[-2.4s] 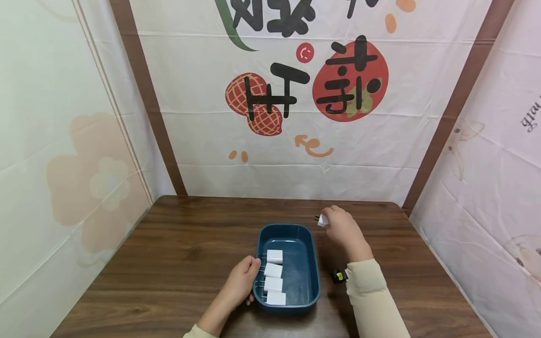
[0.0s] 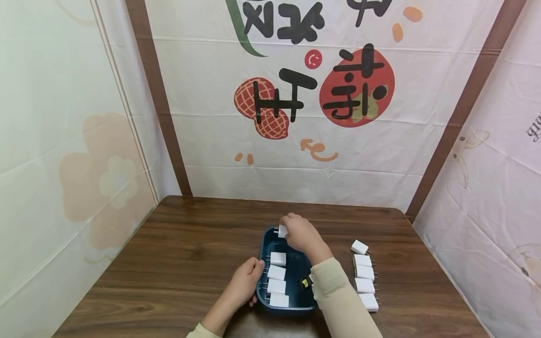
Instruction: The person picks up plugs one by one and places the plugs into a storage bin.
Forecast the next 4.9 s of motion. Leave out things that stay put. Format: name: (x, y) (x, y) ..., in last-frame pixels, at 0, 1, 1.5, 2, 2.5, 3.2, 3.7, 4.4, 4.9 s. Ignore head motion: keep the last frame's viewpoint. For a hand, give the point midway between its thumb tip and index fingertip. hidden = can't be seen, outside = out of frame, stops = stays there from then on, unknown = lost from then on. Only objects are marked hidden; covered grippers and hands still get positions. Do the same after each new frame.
white charger plug: (282, 231) (278, 239) (277, 242) (276, 245) stops
right hand: (272, 229) (268, 236) (266, 239) (265, 242) (265, 244) (264, 244) (262, 240) (259, 229) (267, 229)

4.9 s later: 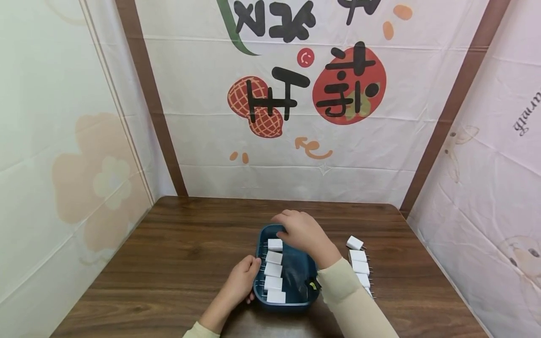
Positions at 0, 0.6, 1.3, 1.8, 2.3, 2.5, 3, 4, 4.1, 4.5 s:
right hand: (263, 227) (276, 233) (295, 229) (315, 224) (327, 225) (330, 226) (338, 231) (344, 240) stops

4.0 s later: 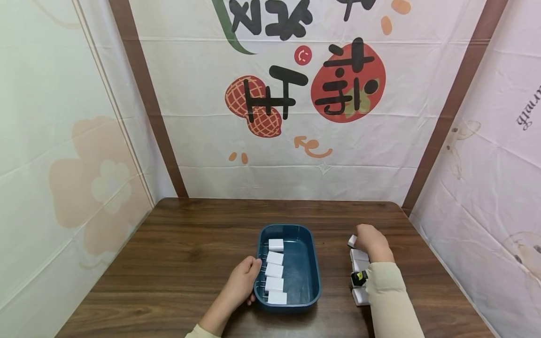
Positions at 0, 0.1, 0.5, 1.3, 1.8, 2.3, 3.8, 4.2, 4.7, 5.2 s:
white charger plug: (353, 241) (353, 241) (353, 241) (351, 237) (348, 232) (342, 227) (307, 234) (300, 238) (297, 244) (297, 248)
right hand: (345, 239) (345, 239) (345, 240) (342, 238) (335, 232) (331, 225) (296, 234) (288, 237) (286, 242) (285, 248)

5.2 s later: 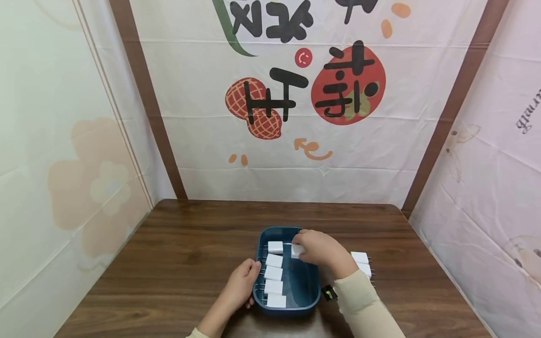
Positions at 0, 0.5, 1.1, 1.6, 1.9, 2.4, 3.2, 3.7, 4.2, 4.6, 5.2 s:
right hand: (285, 250) (282, 254) (280, 258) (280, 258) (280, 259) (281, 260) (279, 257) (286, 248) (305, 236) (323, 234) (336, 238)

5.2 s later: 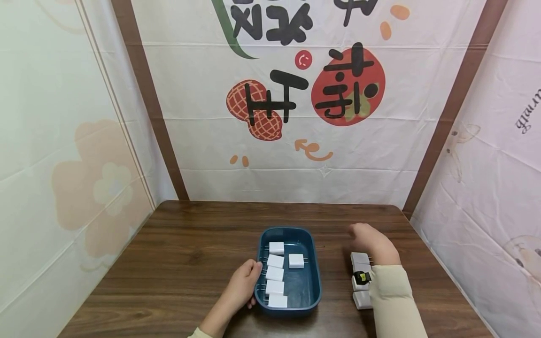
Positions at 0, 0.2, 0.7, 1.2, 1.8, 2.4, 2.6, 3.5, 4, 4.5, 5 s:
white charger plug: (359, 258) (359, 258) (359, 258) (357, 256) (355, 255) (352, 248) (349, 245) (335, 242) (324, 245) (312, 251) (303, 258)
right hand: (337, 238) (338, 239) (347, 252) (345, 252) (345, 254) (341, 246) (338, 244) (323, 243) (311, 246) (300, 250) (291, 259)

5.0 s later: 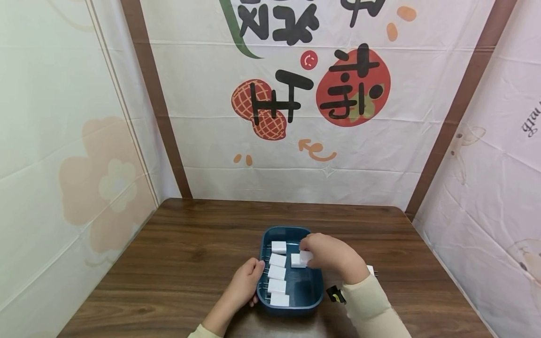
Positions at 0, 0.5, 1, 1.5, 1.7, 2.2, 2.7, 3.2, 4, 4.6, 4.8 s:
white charger plug: (297, 260) (297, 260) (297, 260) (297, 260) (297, 260) (297, 260) (297, 260) (297, 260) (294, 250) stops
white charger plug: (306, 257) (300, 265) (299, 268) (299, 268) (300, 268) (301, 270) (298, 275) (298, 272) (296, 268) stops
right hand: (293, 258) (287, 265) (285, 267) (287, 268) (287, 268) (287, 270) (286, 276) (286, 272) (283, 267) (283, 262) (283, 262)

